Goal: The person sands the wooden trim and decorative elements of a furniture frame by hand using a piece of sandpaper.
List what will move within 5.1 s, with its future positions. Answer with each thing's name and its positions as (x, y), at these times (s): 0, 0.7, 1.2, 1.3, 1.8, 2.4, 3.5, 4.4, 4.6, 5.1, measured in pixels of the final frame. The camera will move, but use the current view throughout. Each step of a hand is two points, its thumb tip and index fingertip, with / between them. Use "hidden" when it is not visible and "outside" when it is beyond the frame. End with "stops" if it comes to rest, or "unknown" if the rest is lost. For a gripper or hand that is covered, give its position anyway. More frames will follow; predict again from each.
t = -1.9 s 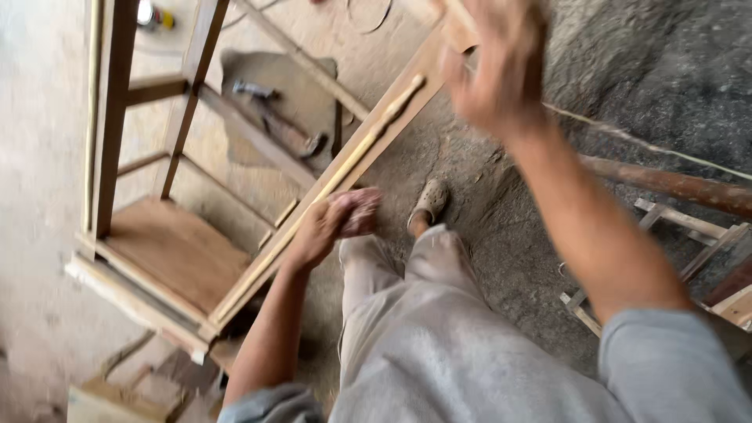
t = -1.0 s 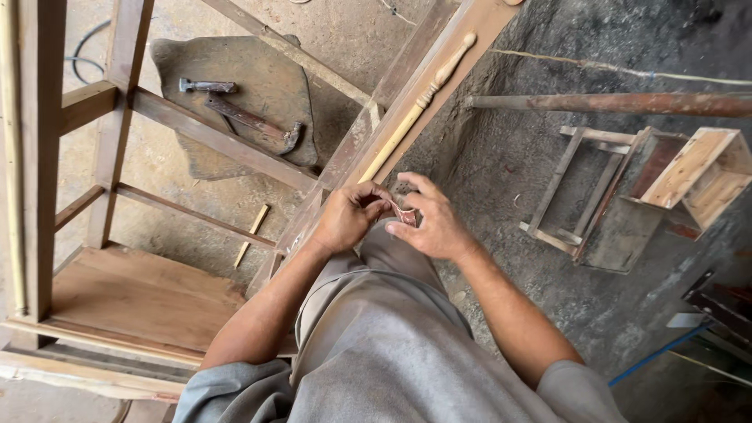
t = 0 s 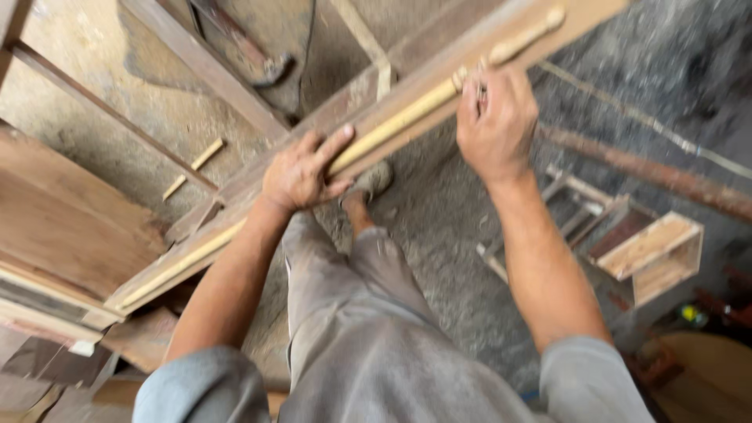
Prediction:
reddish-brown sandpaper piece: (481, 94) (461, 89) (459, 86) (469, 97) hidden hidden (482, 87) (484, 113) (460, 100) (486, 93)
right hand: (467, 83)/(473, 76) (462, 81)/(466, 81) (459, 84)/(466, 84) (462, 87)/(473, 96) (455, 79)/(457, 71) (456, 85)/(470, 80) (474, 90)/(481, 95) (469, 95)/(479, 106) (458, 91)/(471, 101) (474, 92)/(486, 97)

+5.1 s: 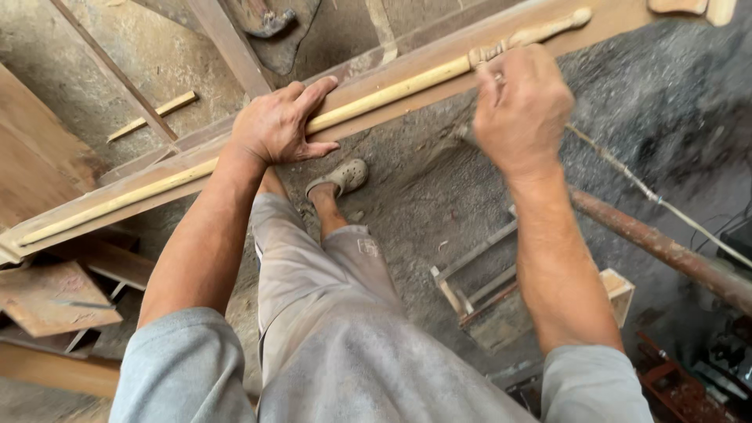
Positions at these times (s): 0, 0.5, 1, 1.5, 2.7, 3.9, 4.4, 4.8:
reddish-brown sandpaper piece: (493, 75) (481, 65) (491, 56) (501, 47) (486, 41) (508, 54) (504, 77) (501, 95)
right hand: (481, 71)/(492, 79) (463, 46)/(474, 53) (502, 40)/(501, 44) (493, 47)/(502, 39) (492, 37)/(489, 47) (507, 55)/(506, 55) (496, 38)/(498, 47) (502, 40)/(503, 46)

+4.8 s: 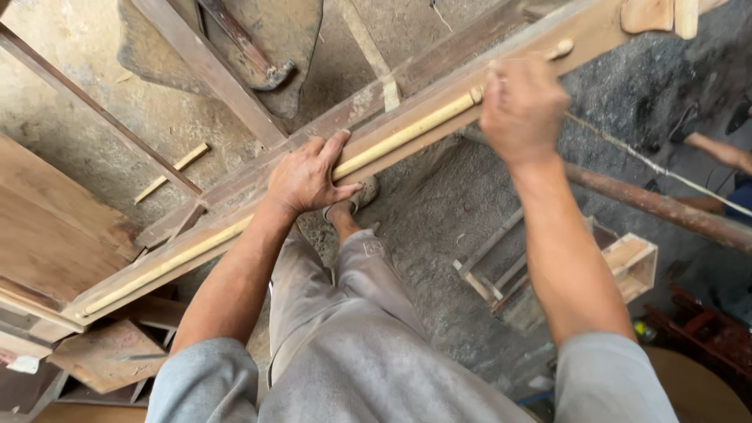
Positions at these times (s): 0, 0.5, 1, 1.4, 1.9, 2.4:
reddish-brown sandpaper piece: (508, 121) (507, 138) (442, 257) (470, 260) (522, 250) (541, 234)
left hand: (356, 191)/(343, 132) (355, 191)/(345, 132) (443, 259)/(474, 232) (466, 259)/(465, 259) (511, 245)/(505, 238) (534, 241)/(526, 237)
right hand: (500, 74)/(501, 79) (497, 124)/(503, 124) (446, 247)/(453, 245) (486, 256)/(485, 257) (527, 252)/(526, 245) (540, 246)/(539, 246)

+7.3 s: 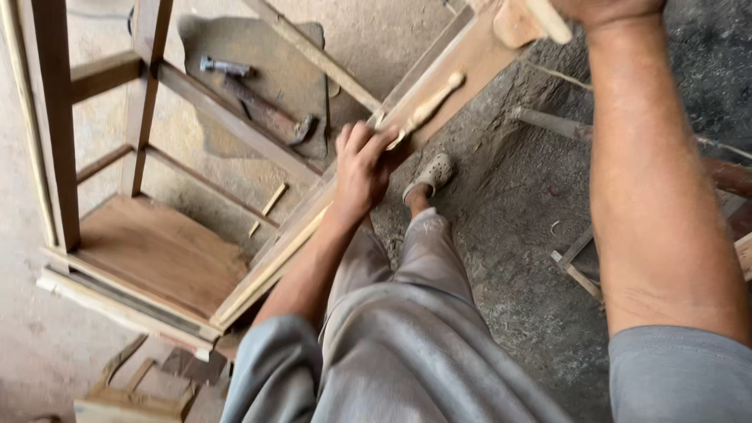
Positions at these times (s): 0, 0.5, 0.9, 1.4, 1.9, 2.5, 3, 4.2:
reddish-brown sandpaper piece: (392, 136) (439, 82) (430, 92) (396, 141) (359, 140) (453, 242) (430, 277) (568, 273)
left hand: (397, 141)/(403, 119) (432, 114)/(423, 92) (431, 111)/(431, 93) (409, 124)/(412, 106) (352, 176)/(356, 158) (450, 229)/(451, 208) (410, 263)/(414, 248) (510, 277)/(512, 267)

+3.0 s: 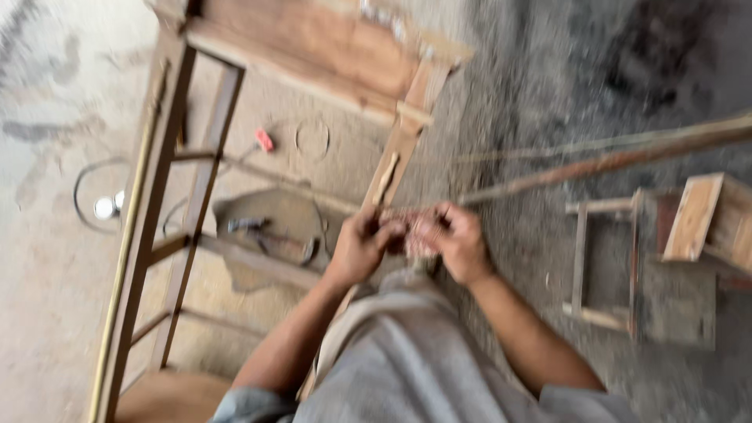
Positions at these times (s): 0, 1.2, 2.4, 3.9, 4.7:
reddish-brown sandpaper piece: (414, 231) (487, 205) (463, 238) (417, 218) (390, 191)
left hand: (399, 224)/(399, 221) (457, 217)/(457, 213) (442, 239)/(442, 232) (392, 264)/(358, 243) (371, 279)/(341, 259)
right hand: (423, 225)/(421, 222) (526, 186)/(527, 184) (460, 242)/(465, 239) (413, 226)/(414, 229) (384, 190)/(385, 187)

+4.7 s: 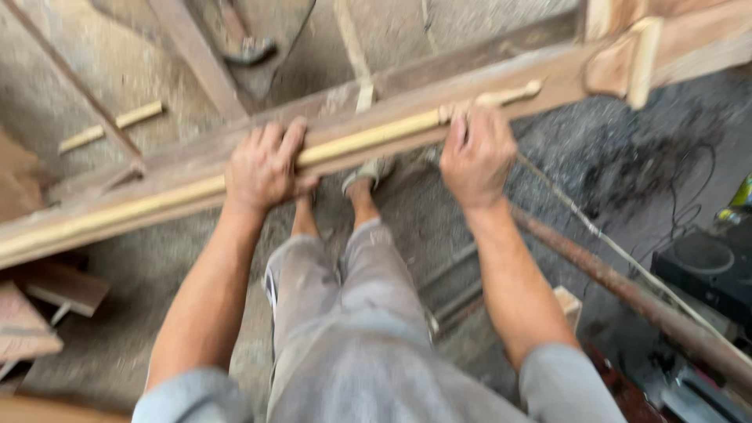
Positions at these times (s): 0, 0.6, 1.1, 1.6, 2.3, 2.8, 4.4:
reddish-brown sandpaper piece: (463, 125) (466, 112) (530, 106) (473, 98) (462, 88) (222, 111) hidden
short dark-handled chisel: outside outside outside outside outside outside (450, 35)
left hand: (313, 181)/(304, 123) (317, 168)/(304, 109) (323, 133)/(296, 117) (288, 114)/(286, 136) (282, 109)/(277, 128) (224, 109)/(224, 106) (254, 124)/(270, 136)
right hand: (459, 114)/(464, 112) (462, 96)/(463, 98) (519, 99)/(523, 99) (479, 105)/(474, 96) (464, 91)/(453, 83) (254, 7)/(242, 0) (469, 67)/(448, 51)

